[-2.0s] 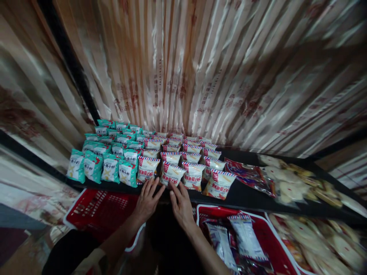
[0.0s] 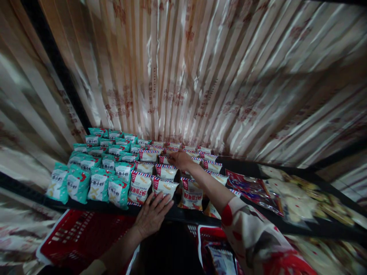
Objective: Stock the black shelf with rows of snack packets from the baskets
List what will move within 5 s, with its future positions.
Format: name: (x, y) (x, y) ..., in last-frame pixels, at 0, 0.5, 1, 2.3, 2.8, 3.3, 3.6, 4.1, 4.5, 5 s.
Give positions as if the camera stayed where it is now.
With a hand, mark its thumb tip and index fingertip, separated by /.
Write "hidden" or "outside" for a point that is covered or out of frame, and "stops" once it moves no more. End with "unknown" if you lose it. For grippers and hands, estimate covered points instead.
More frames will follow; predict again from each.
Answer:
white snack packet with striped edges: (192, 194) (192, 194) (192, 194) (192, 194) (192, 194) (192, 192) (187, 190) stops
left hand: (165, 212)/(173, 203) (165, 213)/(173, 203) (165, 212)/(173, 202) (165, 212)/(172, 202) (164, 213)/(172, 205) (165, 215)/(173, 204) (164, 214)/(172, 204) (174, 222)/(184, 215) (177, 216)/(189, 210) (176, 215)/(187, 209)
right hand: (169, 160)/(170, 160) (169, 157)/(169, 158) (174, 153)/(174, 149) (172, 146)/(174, 149) (202, 150)/(199, 147) (197, 211)/(196, 194) (190, 208)/(189, 191) (189, 211)/(192, 195) (199, 200)/(202, 187) (202, 190)/(200, 180)

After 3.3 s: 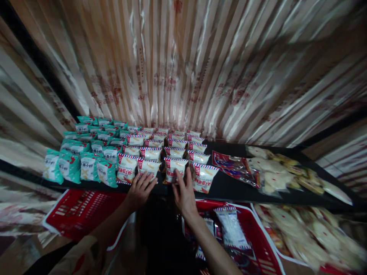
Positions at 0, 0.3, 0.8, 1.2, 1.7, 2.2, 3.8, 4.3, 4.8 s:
left hand: (151, 189)/(157, 180) (149, 189)/(156, 181) (158, 195)/(167, 189) (161, 190)/(171, 185) stops
right hand: (177, 185)/(177, 170) (173, 183)/(172, 169) (171, 186)/(174, 172) (180, 175)/(186, 166) (182, 167)/(184, 160) (181, 152)/(181, 149) (180, 127)/(179, 130) unknown

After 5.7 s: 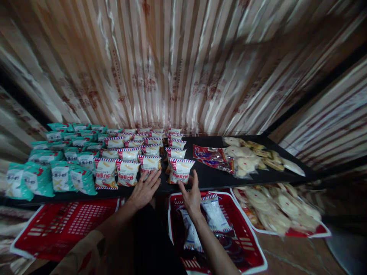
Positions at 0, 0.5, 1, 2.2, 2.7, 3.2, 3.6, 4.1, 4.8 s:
white snack packet with striped edges: (180, 170) (170, 170) (170, 170) (170, 168) (170, 169) (170, 168) (171, 168) (167, 172) (167, 172)
left hand: (154, 186)/(160, 180) (154, 186)/(161, 179) (159, 189)/(166, 184) (158, 187)/(168, 183) (159, 187)/(168, 183) (160, 188)/(168, 182) (161, 188)/(168, 183) (159, 202)/(169, 195) outside
right hand: (180, 181)/(194, 170) (169, 181)/(178, 169) (185, 172)/(182, 164) (189, 145)/(185, 143) (185, 140)/(181, 139) (183, 130)/(175, 135) (184, 131)/(177, 135) (209, 172)/(201, 172) (225, 237)/(218, 219)

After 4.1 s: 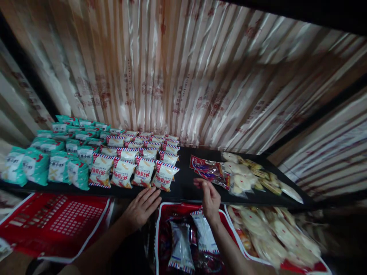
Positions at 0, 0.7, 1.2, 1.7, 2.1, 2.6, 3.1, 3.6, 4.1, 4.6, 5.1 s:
white snack packet with striped edges: (204, 231) (204, 231) (206, 240) (209, 251) (219, 271) outside outside outside outside (174, 200) (169, 186)
left hand: (150, 206)/(161, 200) outside outside outside outside outside outside outside unknown
right hand: (204, 182)/(196, 182) (214, 258)/(208, 237) unknown

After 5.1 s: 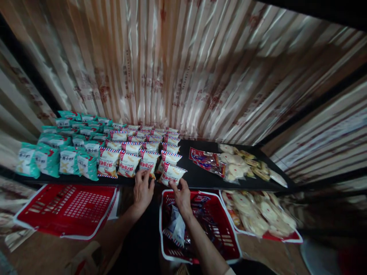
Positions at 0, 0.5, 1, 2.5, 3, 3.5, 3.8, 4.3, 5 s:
white snack packet with striped edges: (171, 176) (169, 174) (166, 176) hidden hidden (171, 172) (171, 171) (171, 168) (170, 166)
white snack packet with striped edges: (170, 160) (170, 160) (170, 160) (170, 160) (170, 160) (170, 160) (170, 160) (171, 155) (170, 152)
white snack packet with striped edges: (170, 149) (170, 149) (170, 149) (170, 149) (170, 149) (173, 147) (172, 145) (172, 140) (172, 140)
left hand: (152, 179)/(152, 168) (148, 178)/(150, 170) (158, 186)/(163, 181) unknown

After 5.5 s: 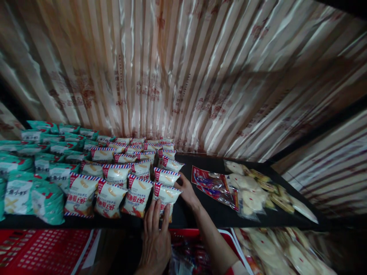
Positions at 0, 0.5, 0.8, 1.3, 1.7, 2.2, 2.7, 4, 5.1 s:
white snack packet with striped edges: (182, 267) (182, 267) (182, 267) (182, 267) (182, 267) (182, 267) (182, 267) outside (148, 225)
left hand: (160, 224)/(169, 206) (160, 225)/(169, 207) (160, 225)/(169, 207) (159, 225)/(169, 204) (159, 227)/(169, 205) (160, 223)/(167, 202) (159, 237)/(168, 215) outside (133, 254)/(134, 232)
right hand: (173, 181)/(172, 173) (171, 169)/(171, 165) (175, 166)/(175, 167) (180, 168)/(178, 168) (175, 185)/(175, 180) (176, 183)/(176, 183) (183, 231)/(181, 225) unknown

